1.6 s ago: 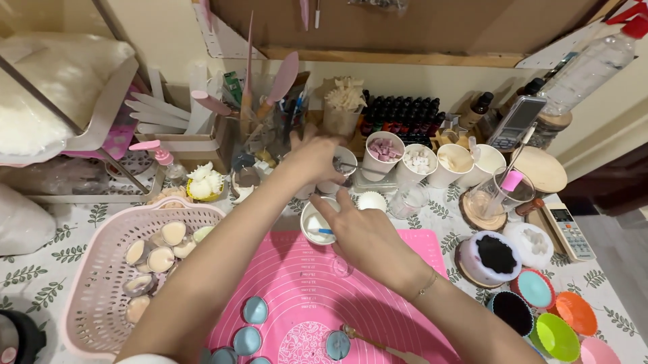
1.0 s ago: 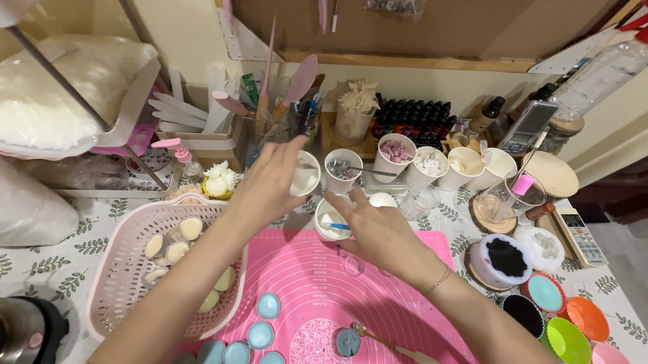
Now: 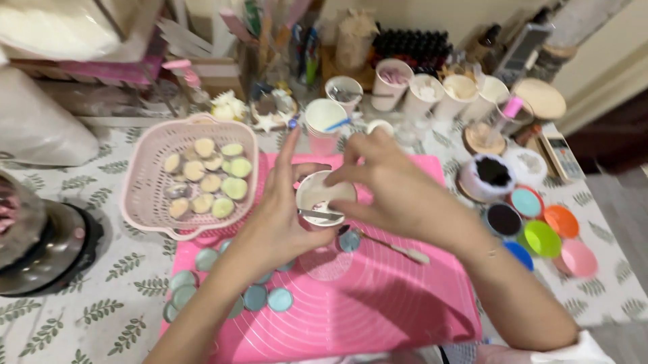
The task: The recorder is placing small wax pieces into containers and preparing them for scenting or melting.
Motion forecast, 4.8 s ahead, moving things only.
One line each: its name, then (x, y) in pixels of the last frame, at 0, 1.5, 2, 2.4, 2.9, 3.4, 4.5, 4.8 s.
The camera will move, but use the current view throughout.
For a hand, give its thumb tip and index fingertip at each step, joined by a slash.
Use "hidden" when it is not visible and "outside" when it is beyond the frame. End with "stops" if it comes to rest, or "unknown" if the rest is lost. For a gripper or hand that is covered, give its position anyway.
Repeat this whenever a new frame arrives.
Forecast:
white paper cup: (324, 200) (326, 190) (332, 189) stops
small flat metal tool: (318, 214) (430, 150) (382, 52) (321, 10) hidden hidden hidden hidden
blue tealight in a metal tin: (349, 241) (349, 241) (349, 241) (349, 241) (349, 241) (349, 241) (359, 249) (358, 252)
left hand: (336, 230)/(292, 129) (346, 211)/(301, 151) (321, 214)/(259, 155) (256, 209)/(177, 161) (245, 218)/(157, 172) (335, 269)/(325, 237) (361, 262)/(354, 245) (359, 252)/(353, 239)
right hand: (339, 210)/(331, 184) (451, 167)/(447, 161) (393, 53)/(391, 47) (326, 8)/(326, 2) (337, 14)/outside (399, 217)/(400, 211) (409, 252)/(410, 245) (411, 253)/(411, 246)

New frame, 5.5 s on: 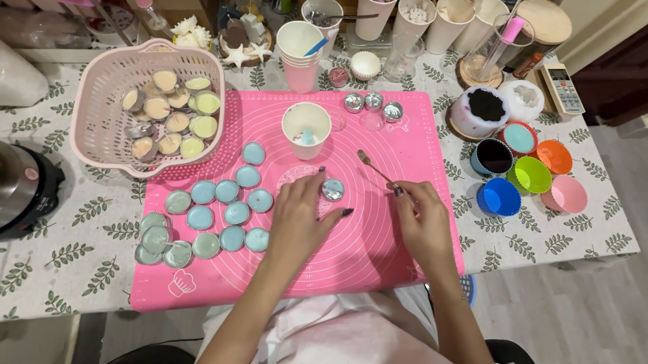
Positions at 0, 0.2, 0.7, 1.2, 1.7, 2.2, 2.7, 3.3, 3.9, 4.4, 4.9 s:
gold spoon with a white handle: (391, 181) (392, 188) (371, 200) (358, 154) (350, 105) (348, 116) (356, 105) (356, 109) (453, 115) (482, 164) (478, 168)
blue tealight in a metal tin: (332, 189) (330, 190) (322, 182) (310, 150) (303, 98) (299, 92) (310, 102) (306, 94) (370, 130) (417, 137) (411, 127)
left hand: (340, 213)/(322, 176) (338, 202)/(326, 174) (333, 194)/(320, 163) (323, 158)/(305, 131) (291, 115)/(305, 74) (294, 113)/(298, 78) (296, 117)/(313, 84) (299, 113)/(313, 75) (369, 160)/(379, 94) (406, 137)/(435, 143) (392, 113)/(438, 133)
right hand: (400, 192)/(395, 184) (401, 199)/(396, 190) (382, 212)/(376, 197) (365, 165)/(360, 148) (356, 113)/(353, 101) (356, 126)/(352, 112) (370, 124)/(362, 98) (379, 130)/(368, 105) (464, 143)/(467, 120) (490, 183)/(489, 169) (492, 188)/(489, 173)

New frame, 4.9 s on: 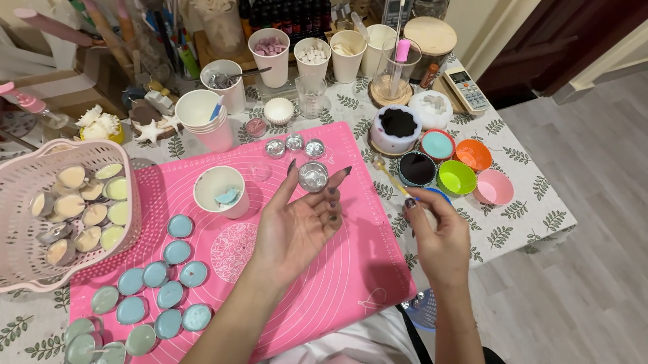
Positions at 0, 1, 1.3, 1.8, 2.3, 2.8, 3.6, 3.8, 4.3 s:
gold spoon with a white handle: (401, 188) (357, 198) (321, 203) (336, 223) (326, 236) (316, 232) (329, 238) (326, 251) (321, 256)
blue tealight in a metal tin: (313, 177) (342, 191) stops
blue tealight in a metal tin: (180, 225) (180, 225) (180, 225) (257, 267) (299, 242) (306, 240) (299, 231) (296, 235) (288, 237)
left hand: (292, 169)/(342, 174) (218, 251)/(183, 234) (194, 252)/(150, 232) (260, 275)/(227, 255) (307, 260)/(279, 229) (304, 256)/(287, 234) (283, 249)/(282, 233) (279, 247)/(278, 230) (268, 251)/(268, 231)
right hand: (414, 207)/(409, 192) (364, 220)/(361, 198) (330, 226)/(324, 208) (344, 246)/(338, 234) (316, 247)/(322, 242) (305, 238)/(310, 233) (320, 247)/(321, 238) (321, 263)/(322, 254) (318, 265)/(316, 259)

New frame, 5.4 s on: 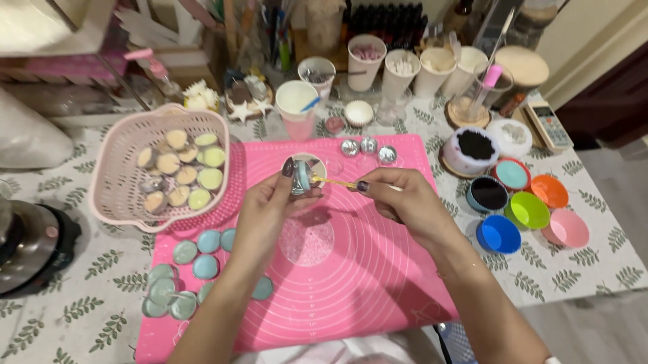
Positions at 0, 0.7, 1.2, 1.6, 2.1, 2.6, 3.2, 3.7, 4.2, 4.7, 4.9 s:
gold spoon with a white handle: (353, 185) (350, 187) (331, 188) (342, 175) (342, 175) (342, 175) (342, 175) (342, 175) (344, 184) (343, 201) (353, 192)
blue tealight in a metal tin: (302, 177) (281, 176) (280, 198) (299, 203) (454, 279) (457, 324) hidden hidden hidden hidden hidden
left hand: (285, 173)/(308, 174) (260, 175)/(280, 176) (260, 194)/(278, 188) (282, 203)/(306, 195) (475, 261)/(478, 257) (405, 234)/(411, 230) (254, 256)/(240, 217) (295, 264)/(268, 226) (322, 201)/(298, 158) (318, 194)/(302, 165) (331, 200)/(284, 152)
right hand: (367, 189)/(358, 191) (357, 195)/(351, 183) (336, 191)/(335, 170) (351, 186)/(374, 144) (501, 292)/(491, 270) (529, 352)/(536, 352) (443, 285)/(444, 255) (345, 200)/(380, 178) (351, 185)/(349, 180) (343, 208)/(347, 204) (353, 199)/(358, 198)

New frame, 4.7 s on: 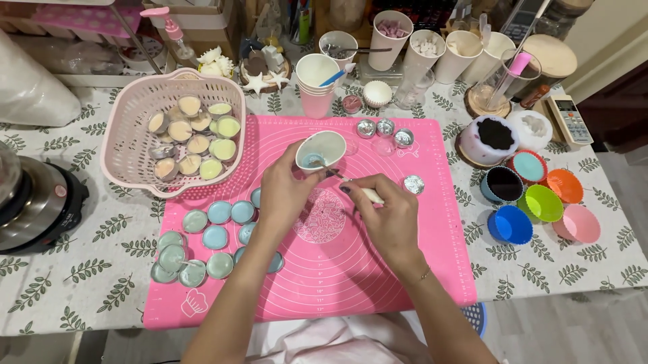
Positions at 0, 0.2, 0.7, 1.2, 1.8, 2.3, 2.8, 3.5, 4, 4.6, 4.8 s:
gold spoon with a white handle: (350, 181) (361, 172) (375, 157) (371, 155) (365, 159) (384, 161) (367, 162) (387, 161) (386, 212) (377, 208) (371, 208)
blue tealight in a metal tin: (274, 220) (274, 220) (274, 220) (274, 220) (274, 220) (274, 220) (274, 220) (285, 217) (357, 213) stops
light blue wax piece: (314, 160) (322, 155) (329, 142) (325, 145) (316, 154) stops
left hand: (324, 173)/(309, 141) (338, 179)/(292, 125) (324, 156)/(326, 130) (313, 153)/(325, 136) (321, 136)/(319, 134) (316, 132)/(315, 125) (287, 243)/(276, 196) (288, 234)/(285, 194) (359, 226)/(348, 191) (361, 221)/(352, 194) (360, 218)/(352, 195)
right hand: (350, 188)/(354, 184) (361, 179)/(366, 179) (388, 163)/(388, 162) (386, 159)/(386, 158) (379, 168)/(378, 167) (400, 169)/(399, 168) (401, 152)/(379, 160) (410, 165)/(401, 159) (400, 208)/(393, 208) (375, 202)/(377, 202) (369, 204)/(370, 206)

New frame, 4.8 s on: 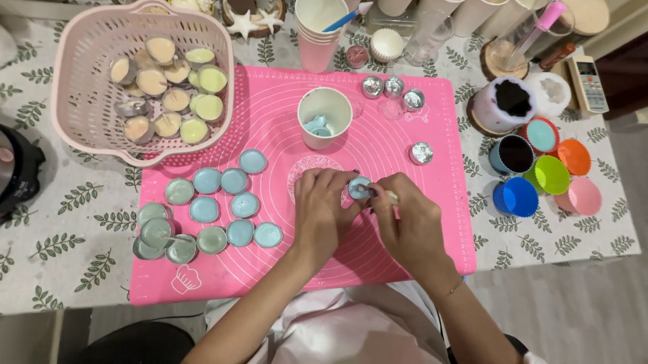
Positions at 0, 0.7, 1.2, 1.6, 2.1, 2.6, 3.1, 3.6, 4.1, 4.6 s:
gold spoon with a white handle: (379, 192) (387, 179) (417, 146) (349, 101) (355, 100) (374, 100) (370, 87) (378, 88) (383, 98) (390, 107)
blue tealight in a metal tin: (360, 188) (358, 185) (342, 130) (291, 53) (308, 65) (303, 66) (312, 77) (338, 65) (314, 69) (333, 67)
left hand: (362, 199)/(355, 173) (365, 195)/(354, 175) (340, 163)/(341, 134) (273, 52)/(292, 80) (286, 52)/(312, 72) (281, 49)/(313, 53) (296, 58)/(311, 77) (328, 67)/(329, 48) (287, 58)/(316, 70) (324, 86)/(325, 48)
right hand: (377, 189)/(377, 189) (394, 167)/(387, 179) (473, 141)/(442, 141) (379, 115)/(357, 104) (381, 117)/(364, 108) (404, 129)/(390, 105) (381, 119)/(375, 85) (398, 112)/(391, 87) (406, 120)/(397, 96) (408, 132)/(400, 109)

